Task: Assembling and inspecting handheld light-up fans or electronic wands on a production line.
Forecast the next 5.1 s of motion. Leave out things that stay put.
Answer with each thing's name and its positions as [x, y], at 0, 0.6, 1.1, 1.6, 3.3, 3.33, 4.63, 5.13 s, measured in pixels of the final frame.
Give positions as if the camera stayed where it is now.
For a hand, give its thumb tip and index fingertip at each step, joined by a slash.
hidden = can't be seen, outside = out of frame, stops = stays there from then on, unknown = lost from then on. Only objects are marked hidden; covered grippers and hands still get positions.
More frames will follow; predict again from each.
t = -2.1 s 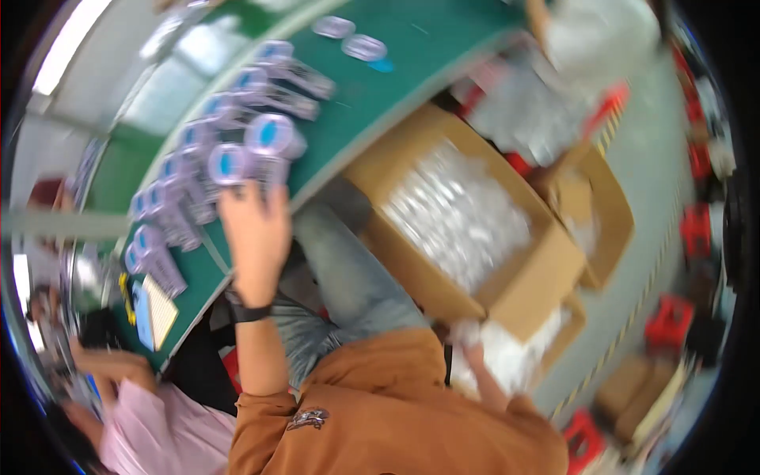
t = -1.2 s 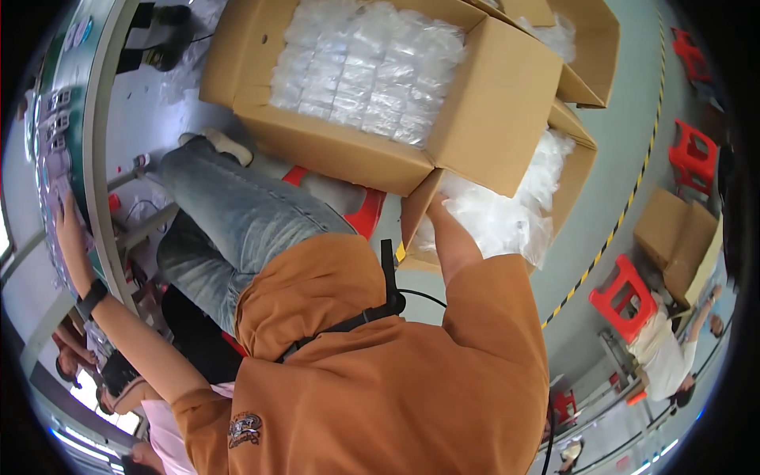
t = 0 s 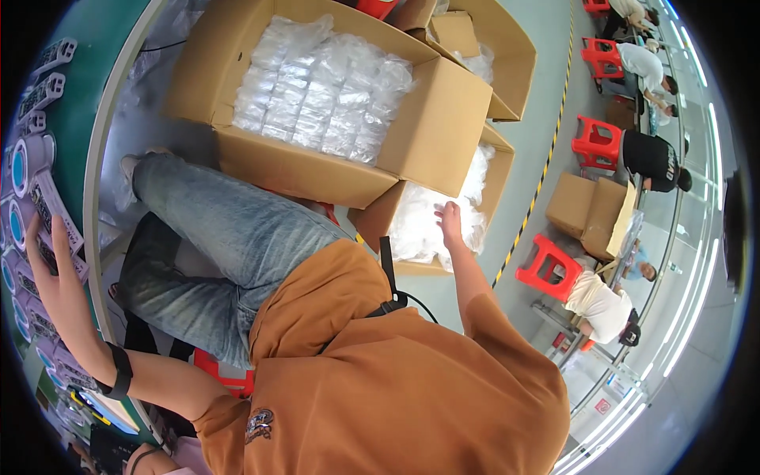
left hand: [54, 226]/[40, 213] [54, 233]/[38, 222] [61, 279]/[32, 269] [86, 422]/[39, 345] [54, 275]/[35, 266] [54, 273]/[35, 267] [53, 265]/[36, 266] [57, 271]/[39, 276]
right hand: [444, 201]/[449, 199] [446, 180]/[445, 177] [334, 122]/[333, 103] [287, 116]/[301, 102] [311, 138]/[310, 137] [308, 141]/[306, 139] [333, 131]/[344, 123] [343, 137]/[360, 124]

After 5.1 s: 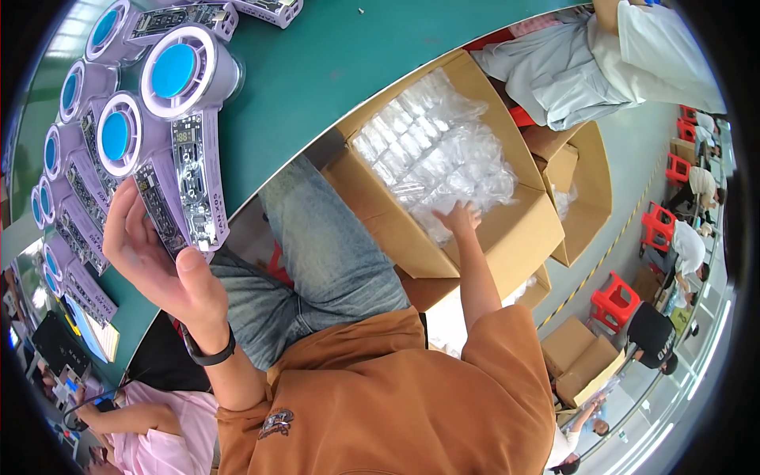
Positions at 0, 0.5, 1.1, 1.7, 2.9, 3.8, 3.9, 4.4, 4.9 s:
purple handheld fan with blue cap: [142, 166] [142, 166] [145, 192] [127, 342] [206, 352] [214, 352] stops
clear plastic handle cover: hidden hidden [460, 211] [261, 324] [231, 354] [240, 356] [242, 357] [236, 354] [242, 359]
left hand: [189, 248]/[118, 192] [126, 253]/[74, 227] [120, 183]/[100, 112] [129, 370]/[76, 309] [207, 388]/[161, 329] [198, 385]/[179, 330] [204, 386]/[181, 331] [205, 378]/[181, 327] [203, 383]/[187, 330]
right hand: [441, 210]/[459, 207] [409, 202]/[413, 186] [478, 212]/[472, 200] [291, 333]/[249, 299] [252, 382]/[226, 347] [260, 388]/[238, 351] [260, 389]/[239, 353] [249, 384]/[240, 349] [255, 388]/[244, 353]

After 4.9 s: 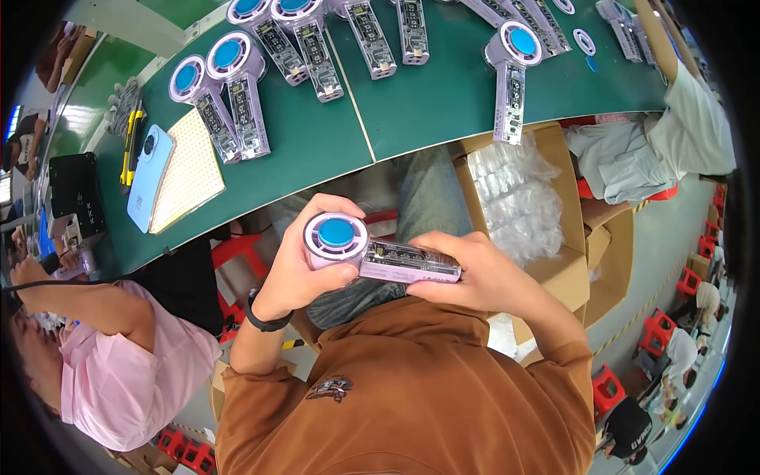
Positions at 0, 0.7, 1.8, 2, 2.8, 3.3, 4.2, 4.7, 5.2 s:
purple handheld fan with blue cap: [372, 252] [377, 267] [377, 261] [373, 262] [375, 257] [371, 261] [367, 284] [363, 327] [378, 349]
clear plastic handle cover: [412, 258] [420, 271] [420, 263] [418, 267] [418, 259] [413, 265] [414, 284] [411, 325] [411, 350]
left hand: [359, 270]/[356, 213] [374, 297]/[358, 229] [362, 288]/[352, 218] [365, 290]/[350, 215] [361, 269]/[356, 219] [351, 273]/[348, 216] [367, 328]/[343, 250] [373, 362]/[343, 302] [391, 376]/[346, 344]
right hand: [415, 292]/[413, 254] [420, 299]/[413, 260] [424, 295]/[415, 256] [419, 300]/[413, 257] [415, 291]/[412, 259] [413, 296]/[411, 265] [416, 307]/[410, 269] [435, 337]/[411, 294] [452, 325]/[426, 309]

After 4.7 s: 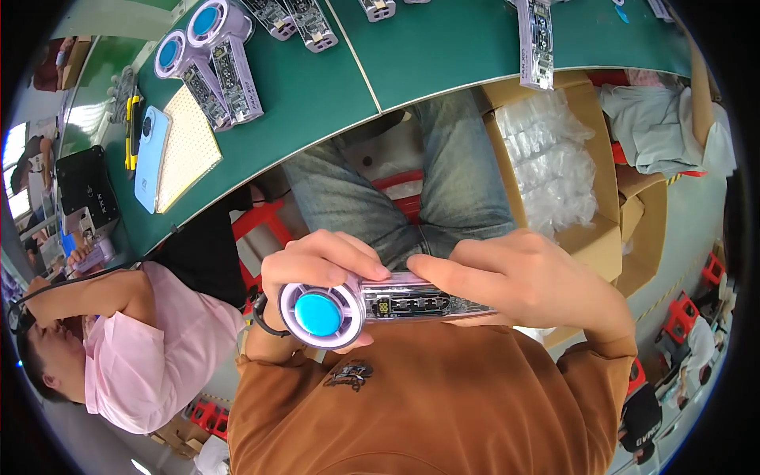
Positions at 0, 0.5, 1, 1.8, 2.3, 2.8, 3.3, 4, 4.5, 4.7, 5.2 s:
purple handheld fan with blue cap: [368, 306] [382, 333] [384, 308] [384, 252] [360, 176] [325, 181] [337, 201] [356, 225] [348, 235] [351, 246] [353, 245]
clear plastic handle cover: [425, 304] [422, 335] [439, 306] [435, 242] [439, 171] [408, 160] [412, 184] [431, 213] [426, 223] [429, 241] [423, 232]
left hand: [380, 345]/[340, 279] [398, 363]/[339, 330] [378, 347]/[352, 269] [289, 180]/[382, 223] [247, 67]/[349, 131] [196, 107]/[311, 142] [220, 145]/[327, 169] [256, 177]/[351, 199] [236, 183]/[345, 201] [243, 187]/[348, 215] [251, 200]/[347, 215]
right hand: [453, 317]/[424, 268] [473, 305]/[440, 287] [448, 324]/[436, 286] [433, 282]/[424, 248] [445, 221]/[423, 185] [415, 212]/[397, 146] [413, 237]/[402, 176] [438, 271]/[412, 206] [437, 274]/[414, 211] [437, 291]/[411, 224] [432, 274]/[413, 217]

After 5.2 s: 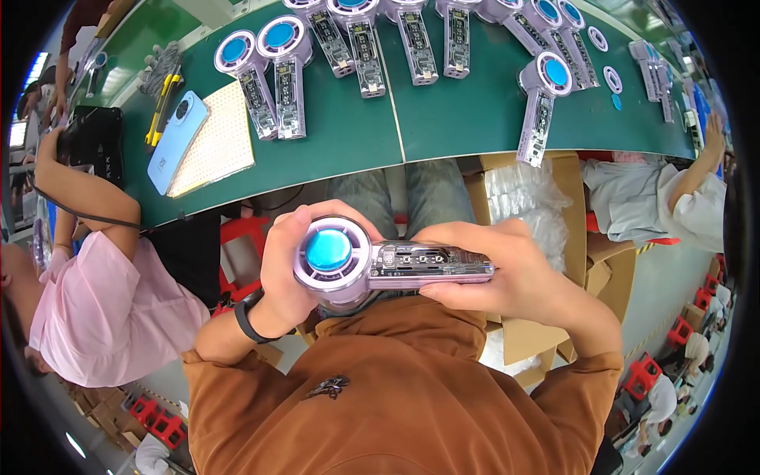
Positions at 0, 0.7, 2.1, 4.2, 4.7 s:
purple handheld fan with blue cap: [376, 261] [384, 263] [387, 239] [407, 245] [410, 243]
clear plastic handle cover: [431, 260] [433, 263] [433, 243] [442, 263] [440, 268]
purple handheld fan with blue cap: hidden hidden hidden [115, 82] [210, 32]
purple handheld fan with blue cap: hidden hidden hidden [139, 51] [244, 34]
left hand: [304, 207]/[371, 238] [318, 210]/[378, 238] [374, 252]/[372, 201] [149, 85]/[137, 75] [225, 70]/[221, 46]
right hand: [433, 293]/[426, 248] [432, 293]/[423, 248] [432, 272]/[424, 235] [424, 287]/[404, 259] [422, 291]/[405, 263]

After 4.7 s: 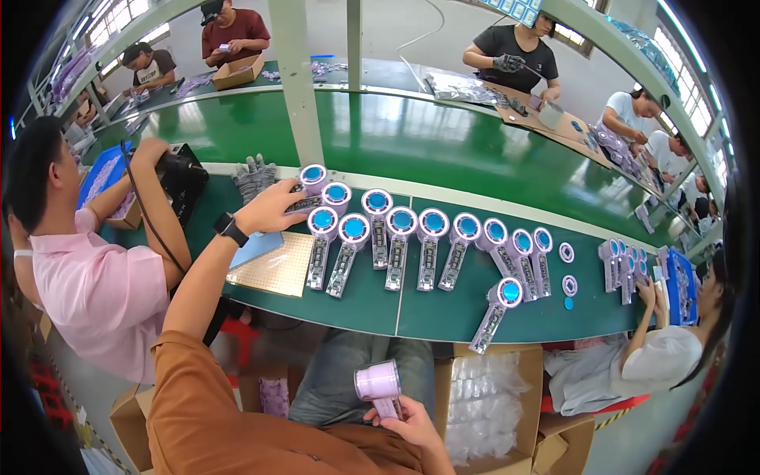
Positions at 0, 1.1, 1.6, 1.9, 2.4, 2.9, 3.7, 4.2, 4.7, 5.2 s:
purple handheld fan with blue cap: [381, 387] [366, 367] [365, 370] [365, 373] [367, 374] [365, 381] [382, 362] [445, 177] [429, 145] [444, 169]
clear plastic handle cover: [398, 408] [390, 378] [392, 382] [392, 383] [392, 385] [390, 392] [413, 372] [460, 198] [432, 157] [440, 180]
purple handheld fan with blue cap: [306, 183] [333, 229] [333, 229] [333, 229] [333, 229] [333, 229] [333, 229] [323, 197] [318, 179] [242, 197]
purple handheld fan with blue cap: [325, 198] [341, 197] stops
left hand: [304, 218]/[307, 197] [344, 315]/[370, 340] [344, 321]/[369, 342] [342, 326]/[366, 342] [350, 329]/[371, 343] [348, 350]/[366, 357] [380, 314]/[386, 328] [343, 167]/[351, 157] [319, 191]/[335, 165] [236, 202]/[236, 144]
right hand: [380, 420]/[374, 399] [384, 389]/[388, 361] [381, 390]/[388, 364] [382, 391]/[388, 365] [383, 390]/[387, 367] [385, 398]/[383, 372] [407, 377]/[400, 357] [441, 226]/[447, 211] [424, 170]/[443, 158] [499, 435]/[496, 437]

